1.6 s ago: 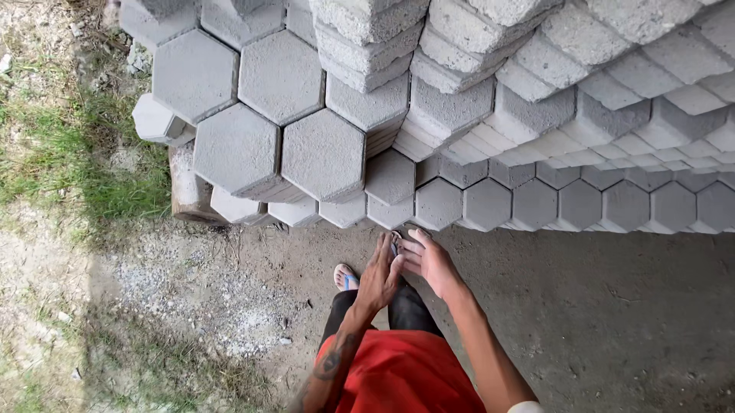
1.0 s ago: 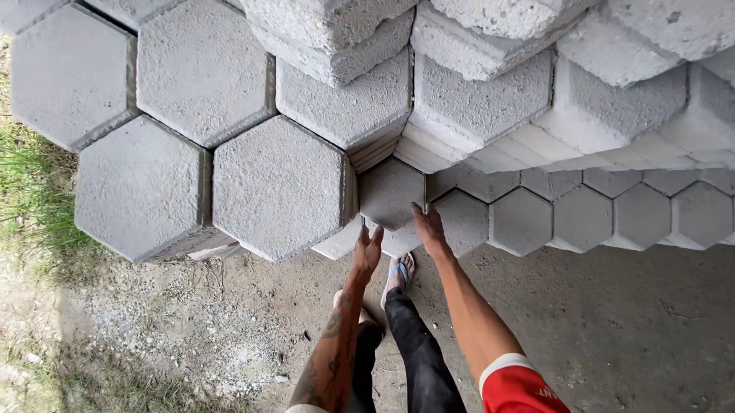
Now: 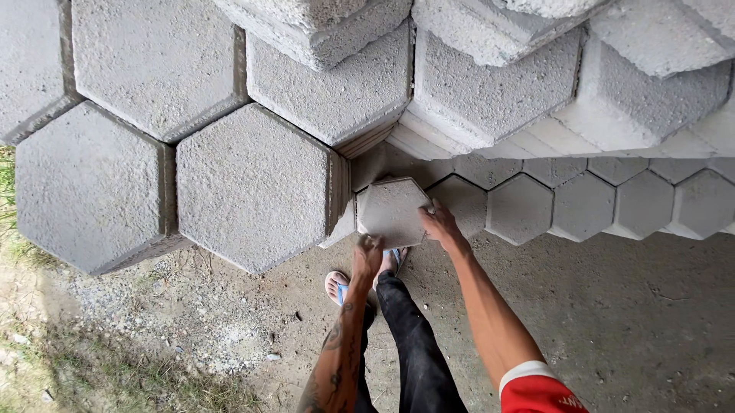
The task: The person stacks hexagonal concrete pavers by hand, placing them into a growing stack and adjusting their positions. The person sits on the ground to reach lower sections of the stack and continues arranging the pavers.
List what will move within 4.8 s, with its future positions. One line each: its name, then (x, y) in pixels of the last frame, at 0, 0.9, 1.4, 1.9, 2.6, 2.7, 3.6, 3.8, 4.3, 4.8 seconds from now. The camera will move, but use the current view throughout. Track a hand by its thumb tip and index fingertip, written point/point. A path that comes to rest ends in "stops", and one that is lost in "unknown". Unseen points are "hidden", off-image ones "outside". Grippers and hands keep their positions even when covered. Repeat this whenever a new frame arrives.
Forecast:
gray hexagonal concrete paver: (394, 213) outside hidden hidden hidden hidden hidden hidden hidden hidden
gray hexagonal concrete paver: (253, 187) (253, 187) (253, 187) (253, 187) (253, 187) (253, 187) (253, 187) (253, 187) (258, 233) (264, 233)
left hand: (385, 237)/(375, 233) outside unknown
right hand: (414, 211)/(432, 205) outside unknown

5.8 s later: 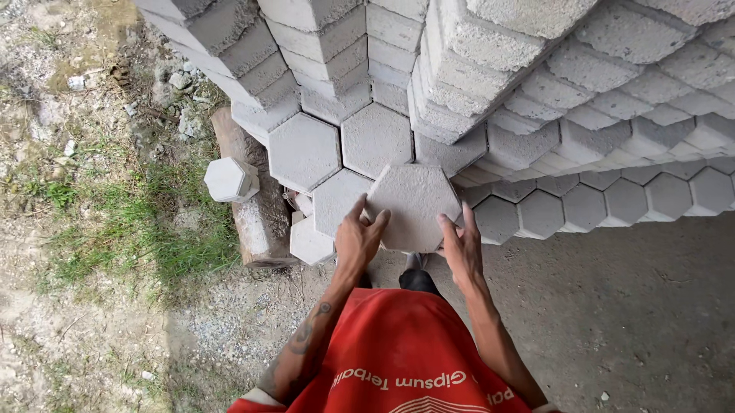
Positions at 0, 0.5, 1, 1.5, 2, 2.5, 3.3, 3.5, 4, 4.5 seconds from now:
gray hexagonal concrete paver: (411, 206) (368, 149) (370, 148) (374, 105) (376, 106) (374, 106) (372, 100) stops
gray hexagonal concrete paver: (417, 184) (417, 184) (417, 184) (417, 184) (417, 184) (417, 184) (418, 209) (422, 225) (422, 226) (440, 248)
left hand: (386, 213)/(364, 197) (336, 148)/(325, 136) (334, 156)/(331, 153) (341, 98)/(336, 92) (342, 111)/(332, 94) (343, 119)/(331, 103) (406, 243)/(395, 242) (409, 244)/(394, 241) (407, 250)/(394, 245) (419, 260)/(403, 253)
right hand: (441, 211)/(462, 202) (381, 151)/(408, 151) (367, 183)/(397, 166) (363, 137)/(396, 130) (368, 147)/(398, 136) (375, 148)/(399, 139) (441, 215)/(451, 219) (440, 246)/(453, 247) (441, 211)/(444, 191) (467, 237)/(472, 224)

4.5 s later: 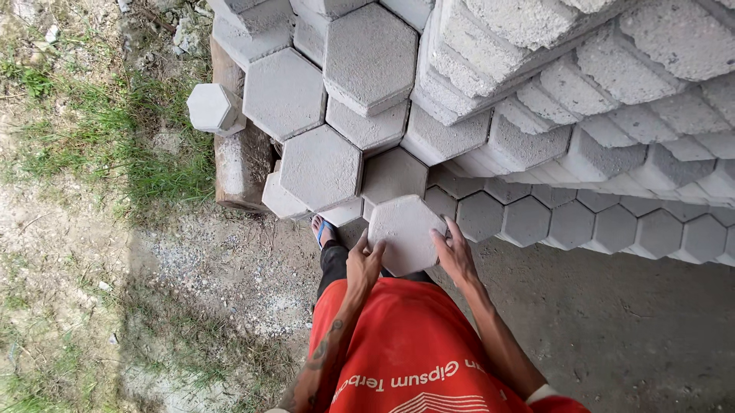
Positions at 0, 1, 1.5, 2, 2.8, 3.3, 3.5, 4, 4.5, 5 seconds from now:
gray hexagonal concrete paver: (407, 234) (356, 60) (367, 28) (372, 38) stops
gray hexagonal concrete paver: (394, 176) (394, 176) (394, 176) (394, 176) (397, 188) (395, 197) (393, 205) (396, 228) (362, 104) (361, 54)
left hand: (380, 241)/(367, 230) (327, 101)/(299, 49) (336, 68)/(312, 9) (336, 88)/(302, 41) (381, 222)/(368, 213) (381, 220)/(367, 214) (377, 216)/(360, 207) (381, 248)/(359, 226) (328, 103)/(305, 68) (325, 77)/(303, 40)
right hand: (433, 231)/(444, 218) (349, 115)/(408, 106) (355, 88)/(405, 71) (380, 104)/(413, 83) (423, 201)/(427, 202) (412, 183)/(428, 172) (422, 200)/(429, 190) (423, 226)/(436, 219) (401, 126)/(434, 116) (347, 116)/(407, 104)

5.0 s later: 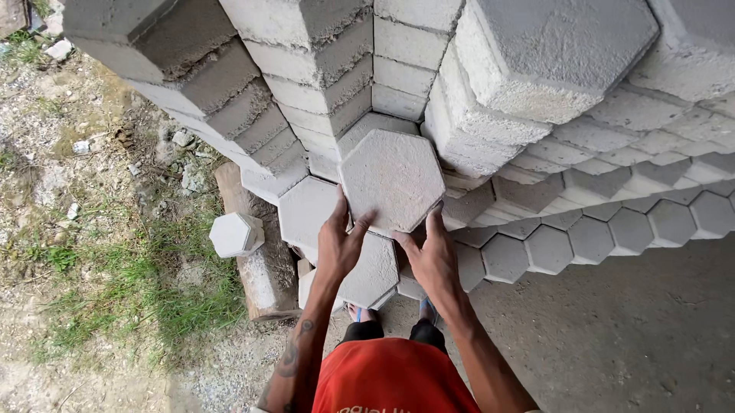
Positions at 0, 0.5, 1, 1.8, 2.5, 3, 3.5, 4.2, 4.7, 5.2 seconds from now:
gray hexagonal concrete paver: (392, 180) (383, 138) (388, 137) hidden hidden hidden hidden hidden hidden hidden
left hand: (376, 210)/(343, 183) (361, 161)/(334, 139) (426, 270)/(424, 257) (707, 378)/(694, 369) outside outside outside/(729, 225) (732, 243)/(722, 231) (728, 240)/(725, 230) (727, 245)/(721, 236)
right hand: (396, 230)/(437, 204) (385, 189)/(426, 168) (467, 257)/(466, 240) outside/(730, 384) outside outside outside outside outside outside

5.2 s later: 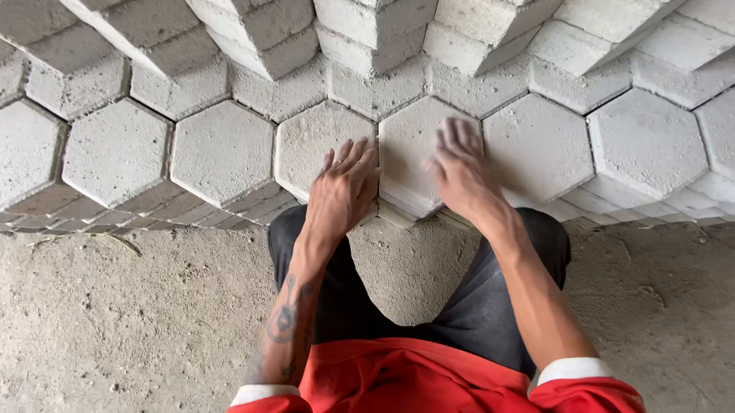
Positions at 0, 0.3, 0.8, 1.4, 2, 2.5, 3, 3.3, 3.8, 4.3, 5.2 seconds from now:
left hand: (376, 171)/(378, 151) (348, 150)/(346, 131) (335, 144)/(338, 127) (331, 146)/(334, 128) (337, 148)/(338, 133) (336, 151)/(343, 126) (386, 151)/(386, 124) (392, 151)/(389, 128) (425, 146)/(439, 125) (442, 158)/(456, 134) (393, 215)/(379, 178)
right hand: (431, 160)/(435, 132) (399, 128)/(408, 103) (384, 96)/(378, 86) (387, 120)/(375, 121) (396, 162)/(395, 134) (422, 182)/(433, 204) (495, 98)/(494, 116) (482, 146)/(483, 140) (474, 148)/(472, 144) (521, 145)/(498, 135) (475, 204)/(477, 170)

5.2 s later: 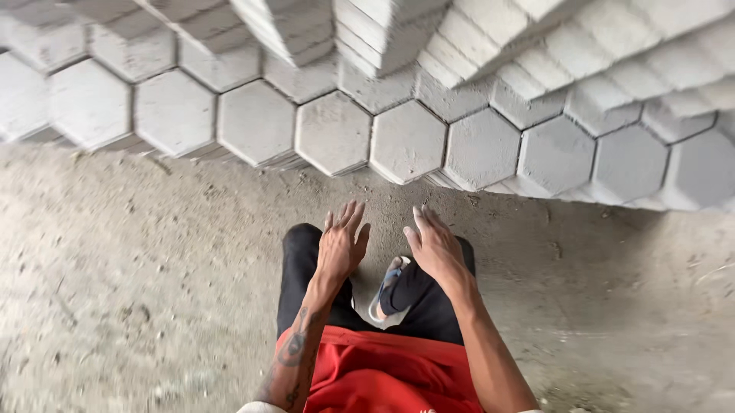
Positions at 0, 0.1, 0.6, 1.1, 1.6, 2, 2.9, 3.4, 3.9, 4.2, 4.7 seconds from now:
left hand: (368, 226)/(364, 204) (354, 239)/(349, 216) (295, 273)/(297, 255) outside/(3, 294) outside outside outside outside outside outside unknown
right hand: (405, 230)/(413, 207) (393, 239)/(399, 219) (327, 286)/(335, 265) (10, 333)/(42, 295) outside outside outside outside/(3, 58) outside outside unknown

